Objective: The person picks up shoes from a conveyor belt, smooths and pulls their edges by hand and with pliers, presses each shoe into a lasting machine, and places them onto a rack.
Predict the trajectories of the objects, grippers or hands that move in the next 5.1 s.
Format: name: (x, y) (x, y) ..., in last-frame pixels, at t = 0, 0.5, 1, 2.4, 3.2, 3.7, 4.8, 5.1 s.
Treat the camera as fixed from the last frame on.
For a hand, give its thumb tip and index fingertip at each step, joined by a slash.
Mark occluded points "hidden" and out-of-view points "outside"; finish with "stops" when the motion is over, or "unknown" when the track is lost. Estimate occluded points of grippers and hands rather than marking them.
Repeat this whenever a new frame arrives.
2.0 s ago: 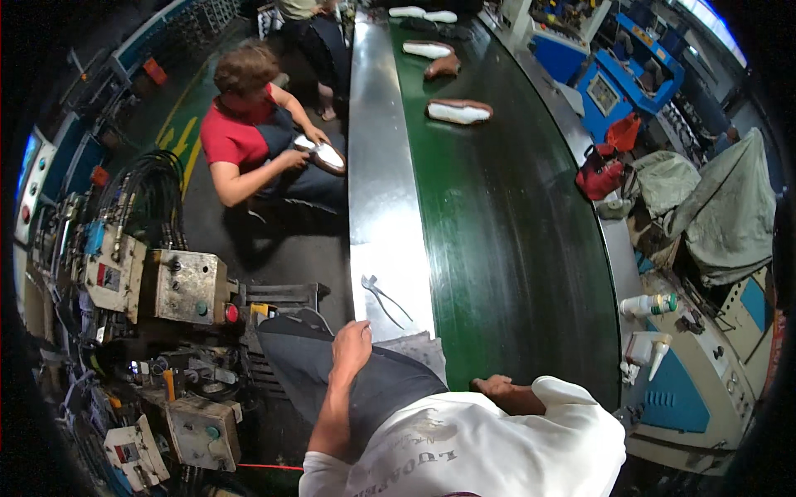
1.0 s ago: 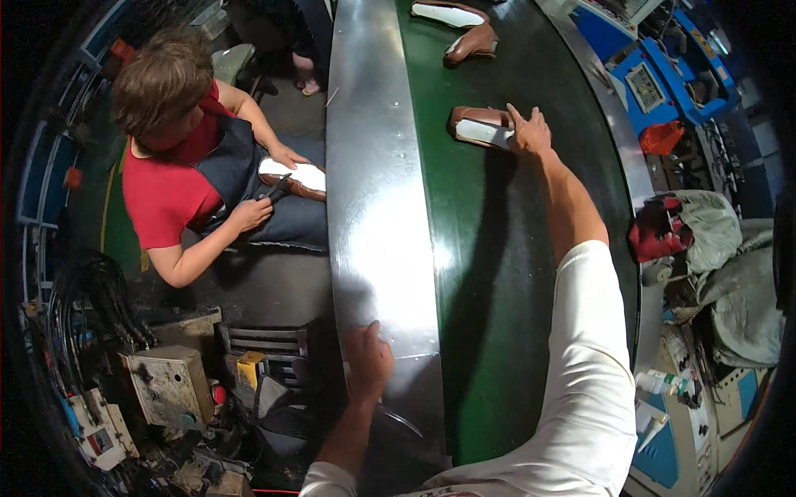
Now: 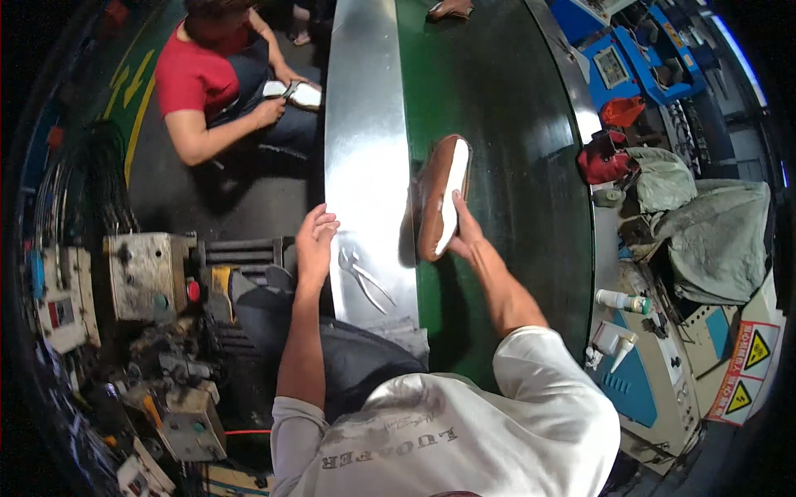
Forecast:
brown leather shoe with white insole: (444, 196) (262, 301) (274, 358) (297, 381) (292, 384) (260, 419) (292, 401) (290, 406)
left hand: (330, 227)/(325, 206) (281, 354)/(229, 318) (275, 375)/(275, 359) (241, 354)/(234, 338) (239, 377)/(228, 361) (269, 454)/(212, 422) (248, 381)/(232, 363) (250, 382)/(239, 363)
right hand: (455, 190)/(434, 195) (295, 335)/(269, 267) (298, 340)/(291, 322) (254, 358)/(248, 327) (279, 388)/(262, 350) (288, 400)/(248, 388) (271, 393)/(245, 350) (265, 376)/(249, 352)

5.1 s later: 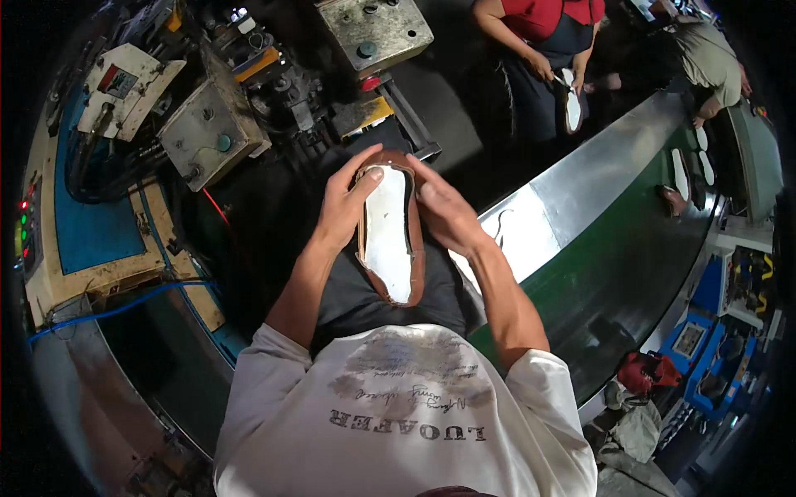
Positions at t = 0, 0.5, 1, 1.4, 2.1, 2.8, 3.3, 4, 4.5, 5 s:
brown leather shoe with white insole: (389, 230) (401, 222) (396, 233) (401, 227) (401, 199) (227, 10) (216, 24) outside outside outside
left hand: (375, 172)/(383, 153) (375, 170)/(389, 148) (387, 189)/(387, 166) (388, 251)/(383, 218) (364, 149)/(365, 139) (331, 154)/(323, 145) (326, 156)/(319, 146) (328, 157)/(320, 147) (325, 159)/(318, 150) (310, 152)/(306, 142)
right hand: (421, 187)/(407, 160) (418, 183)/(409, 150) (398, 192)/(406, 165) (426, 251)/(426, 226) (423, 269)/(394, 235) (252, 71)/(230, 29) (244, 75)/(214, 36) (210, 25)/outside (200, 17)/outside (488, 239)/(502, 222)

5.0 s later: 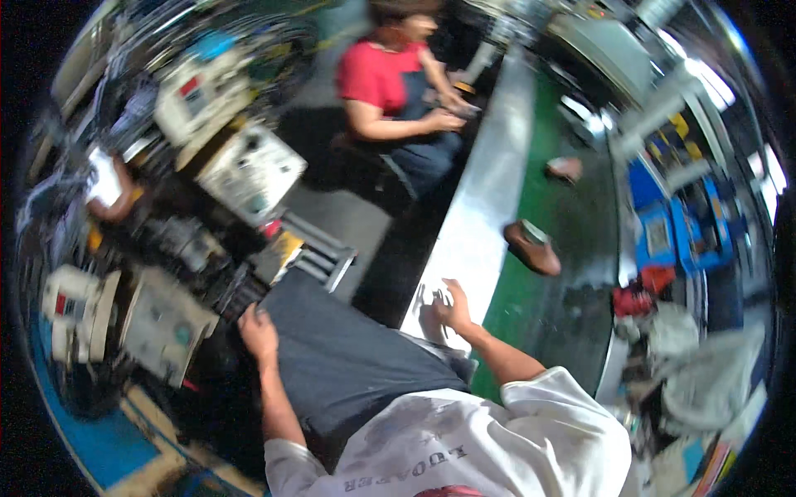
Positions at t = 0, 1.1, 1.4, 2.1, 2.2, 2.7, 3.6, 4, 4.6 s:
brown leather shoe with white insole: (108, 184) (108, 184) (108, 184) (108, 184) (108, 184) (108, 184) (108, 184) (108, 184) (151, 241)
brown leather shoe with white insole: (532, 247) (523, 261) (489, 287) (369, 356) (362, 361) (366, 359) (341, 351) (340, 354) (282, 282)
left hand: (249, 323)/(241, 316) (276, 343)/(272, 331) (398, 289)/(383, 255) (318, 313)/(308, 288) (311, 312)/(304, 290) (303, 310)/(301, 298) (285, 315)/(292, 305) (282, 320)/(283, 308) (130, 231)/(138, 226)
right hand: (427, 307)/(429, 288) (516, 263)/(518, 264) (487, 277)/(463, 280) (341, 295)/(331, 283) (336, 305)/(324, 287) (321, 321)/(313, 293) (373, 388)/(347, 376) (381, 389)/(350, 382) (341, 332)/(311, 307)

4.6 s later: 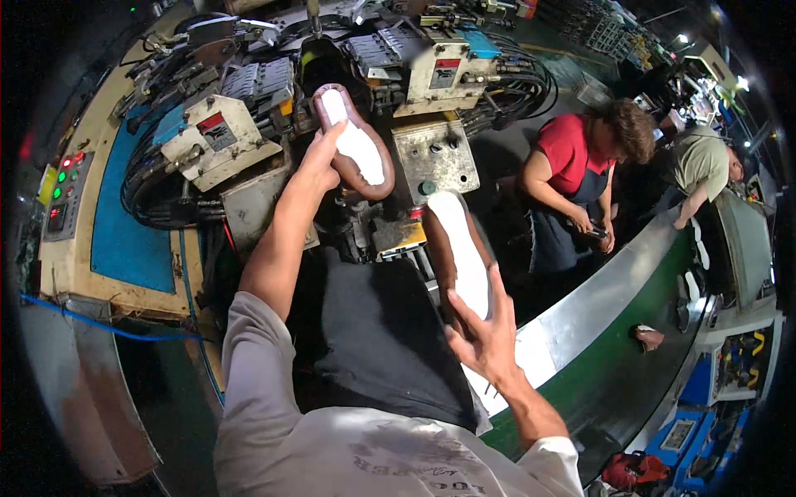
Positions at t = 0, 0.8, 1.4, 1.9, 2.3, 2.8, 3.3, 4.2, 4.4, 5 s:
brown leather shoe with white insole: (354, 143) (290, 295) (316, 270) (332, 254) (367, 290) (370, 336) (251, 378) hidden hidden hidden
brown leather shoe with white insole: (460, 263) (345, 134) (339, 114) (333, 98) (329, 84) stops
left hand: (338, 119)/(342, 122) (261, 302)/(312, 284) (294, 278)/(320, 269) (327, 268)/(328, 255) (363, 292)/(352, 267) (366, 343)/(359, 309) (258, 367)/(246, 358) (365, 302)/(374, 296) stops
right hand: (452, 330)/(451, 296) (337, 189)/(330, 146) (310, 134)/(313, 94) (300, 104)/(307, 80) (374, 220)/(361, 219) (387, 309)/(379, 294) (400, 320)/(396, 311) (534, 370)/(542, 365) (513, 458)/(517, 457) (622, 349)/(617, 361)

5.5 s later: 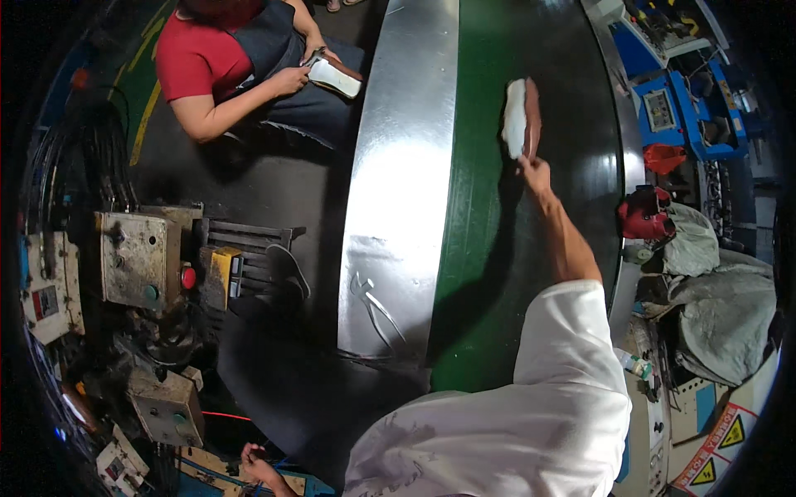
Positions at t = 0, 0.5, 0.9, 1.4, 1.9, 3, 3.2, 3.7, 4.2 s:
brown leather shoe with white insole: (521, 119) (472, 354) (261, 468) (254, 485) (256, 478) (265, 459) (262, 459) (265, 450) (267, 471)
left hand: (243, 453)/(246, 446) (295, 355)/(284, 330) (243, 392)/(235, 366) (221, 418)/(208, 405) (224, 405)/(216, 393) (240, 403)/(226, 376) (238, 418)/(223, 383) (253, 403)/(234, 375) (288, 434)/(268, 398)
right hand: (511, 159)/(511, 164) (465, 247)/(480, 224) (290, 373)/(291, 342) (264, 420)/(267, 405) (237, 415)/(231, 380) (243, 406)/(232, 370) (241, 401)/(235, 372) (253, 401)/(245, 361) (306, 419)/(296, 382)

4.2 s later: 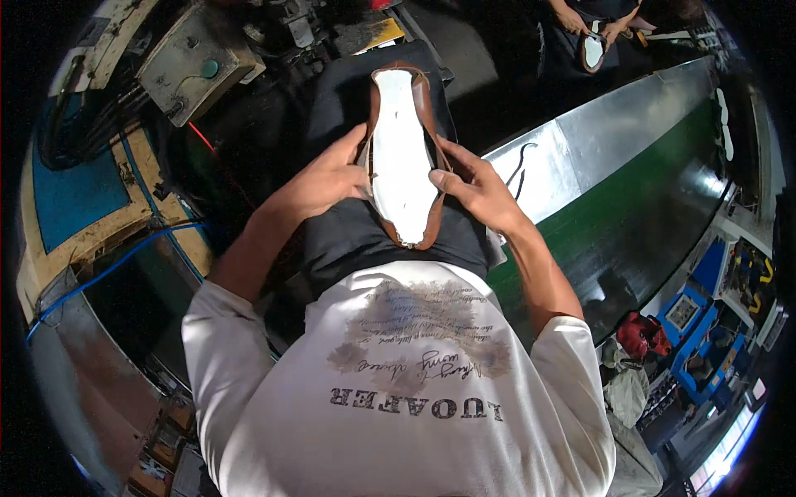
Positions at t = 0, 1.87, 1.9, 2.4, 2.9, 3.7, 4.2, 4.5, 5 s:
brown leather shoe with white insole: hidden outside outside (214, 169) (251, 184) (274, 168) (284, 164) (271, 134) (243, 108)
brown leather shoe with white insole: (403, 157) outside outside hidden outside outside hidden hidden hidden
left hand: (377, 172)/(383, 127) outside outside (189, 210)/(215, 175) (226, 214)/(251, 182) (253, 197)/(269, 165) (260, 181)/(275, 162) (244, 147)/(263, 132) (221, 123)/(244, 107)
right hand: (432, 174)/(437, 144) outside outside outside outside outside unknown

